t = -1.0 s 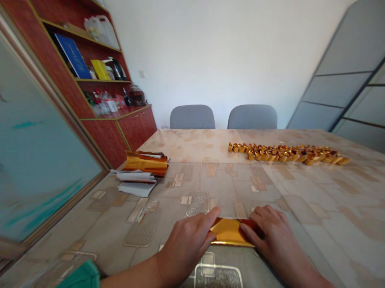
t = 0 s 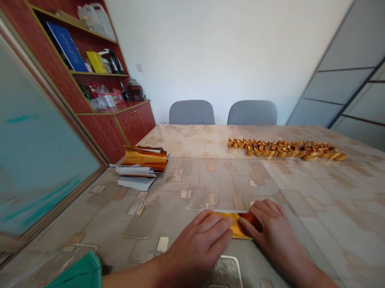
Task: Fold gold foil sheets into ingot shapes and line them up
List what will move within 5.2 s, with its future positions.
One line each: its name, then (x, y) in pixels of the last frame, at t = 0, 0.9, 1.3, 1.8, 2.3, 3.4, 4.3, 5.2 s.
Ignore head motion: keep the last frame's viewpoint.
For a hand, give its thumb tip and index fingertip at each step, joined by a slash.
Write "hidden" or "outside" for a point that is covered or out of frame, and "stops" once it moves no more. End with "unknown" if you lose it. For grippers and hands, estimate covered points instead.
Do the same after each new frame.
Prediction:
gold foil sheet: (232, 224) (232, 222) (231, 222) (231, 221) (230, 222) (231, 219) (227, 222) (223, 217)
left hand: (226, 251)/(232, 234) (229, 275)/(238, 236) outside/(237, 238) outside/(237, 237) (221, 258)/(237, 239) outside/(240, 238) (195, 287)/(211, 236) (215, 228)/(211, 231)
right hand: (242, 216)/(249, 226) (242, 212)/(248, 224) (248, 212)/(249, 215) (246, 208)/(244, 207) (239, 209)/(240, 215) (242, 248)/(227, 233) (252, 256)/(241, 240) (232, 229)/(233, 234)

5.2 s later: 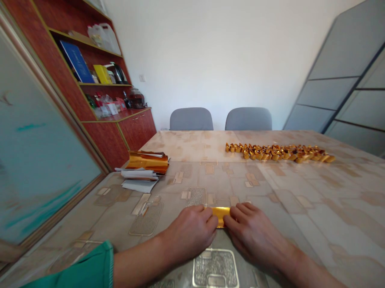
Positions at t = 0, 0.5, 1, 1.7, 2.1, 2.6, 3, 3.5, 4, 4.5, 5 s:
gold foil sheet: (221, 217) (223, 219) (223, 217) (226, 229) (225, 224) (226, 224) (227, 225) (226, 228) (224, 228) (225, 225) (229, 235)
left hand: (214, 227)/(210, 230) (208, 232)/(209, 228) (203, 228)/(202, 232) (210, 241)/(213, 244) (212, 229)/(214, 227) (210, 224)/(211, 226) (208, 224)/(209, 226) (206, 220)/(204, 223) (219, 250)/(226, 239) (218, 254)/(229, 243) (204, 248)/(217, 241)
right hand: (230, 227)/(231, 232) (237, 233)/(237, 235) (257, 229)/(252, 231) (242, 246)/(238, 249) (227, 233)/(228, 246) (230, 234)/(231, 244) (230, 235)/(228, 241) (227, 238)/(221, 229) (226, 235)/(222, 231) (229, 239)/(220, 232) (248, 249)/(239, 252)

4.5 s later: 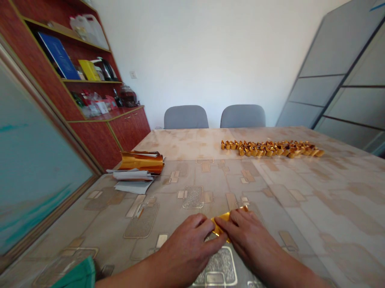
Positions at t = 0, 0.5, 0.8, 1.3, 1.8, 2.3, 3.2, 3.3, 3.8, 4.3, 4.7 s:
gold foil sheet: (221, 222) (226, 232) (220, 246) (222, 246) (222, 244) (218, 249) (208, 243) (209, 240) (205, 236) (201, 229) (202, 220)
left hand: (215, 251)/(226, 239) (202, 246)/(214, 239) (205, 239)/(205, 239) (208, 238)/(204, 242) (207, 238)/(203, 245) (207, 230)/(204, 234) (205, 216)/(205, 223) (205, 213)/(206, 219) (208, 212)/(205, 219) (202, 205)/(200, 210) (205, 207)/(205, 215)
right hand: (226, 235)/(217, 230) (245, 245)/(235, 248) (232, 265)/(228, 269) (212, 214)/(208, 216) (205, 215)/(205, 215) (207, 219)/(202, 217) (222, 194)/(218, 190) (215, 207)/(209, 204) (211, 210)/(214, 215) (229, 188)/(235, 196) (210, 210)/(207, 212)

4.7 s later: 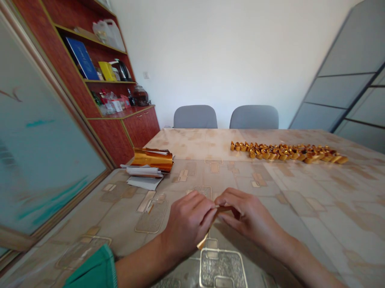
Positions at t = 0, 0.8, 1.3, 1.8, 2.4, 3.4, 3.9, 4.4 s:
gold foil sheet: (212, 221) (227, 213) (239, 247) (231, 234) (232, 234) (225, 230) stops
left hand: (215, 208)/(214, 215) (212, 218)/(219, 222) (226, 234)/(233, 237) (228, 243)/(223, 244) (224, 246)/(220, 250) (216, 241)/(211, 245) (211, 239)/(210, 243) (217, 238)/(221, 239)
right hand: (220, 212)/(217, 214) (247, 205)/(247, 209) (234, 213)/(230, 221) (235, 211)/(226, 213) (239, 213)/(235, 219) (232, 230)/(235, 239) (231, 230)/(233, 237) (231, 231)/(231, 233)

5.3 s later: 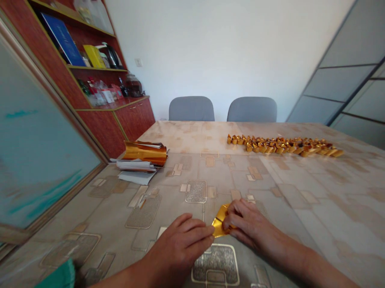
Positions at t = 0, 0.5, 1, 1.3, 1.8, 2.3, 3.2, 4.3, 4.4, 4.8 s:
gold foil sheet: (221, 222) (224, 220) (226, 218) (227, 219) (230, 222) (232, 218) (229, 211) (225, 219) stops
left hand: (202, 247)/(219, 243) (220, 247)/(227, 238) (219, 251)/(228, 237) (225, 244)/(222, 240) (229, 230)/(229, 224) (227, 230)/(225, 226) (213, 209)/(217, 215) (219, 252)/(227, 231) (218, 251)/(227, 229) (217, 250)/(224, 229)
right hand: (227, 229)/(226, 234) (230, 229)/(228, 233) (247, 248)/(229, 241) (239, 223)/(228, 224) (235, 209)/(226, 206) (247, 208)/(236, 198) (243, 212)/(241, 217) (234, 220)/(231, 224) (232, 217)/(231, 221) (228, 211)/(230, 216)

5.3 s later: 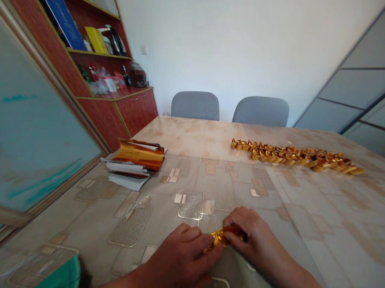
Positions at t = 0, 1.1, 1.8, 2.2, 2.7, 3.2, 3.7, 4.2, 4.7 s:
left hand: (210, 273)/(223, 250) (216, 269)/(219, 246) (205, 265)/(221, 246) (203, 267)/(223, 247) (201, 285)/(224, 252) outside/(225, 253) outside/(228, 254) outside/(220, 252) (214, 284)/(215, 255)
right hand: (228, 232)/(226, 236) (225, 232)/(222, 222) (231, 245)/(224, 234) (236, 251)/(227, 232) (239, 284)/(224, 246) (240, 256)/(226, 233) (233, 240)/(228, 238) (231, 234)/(230, 238) (229, 230)/(228, 237)

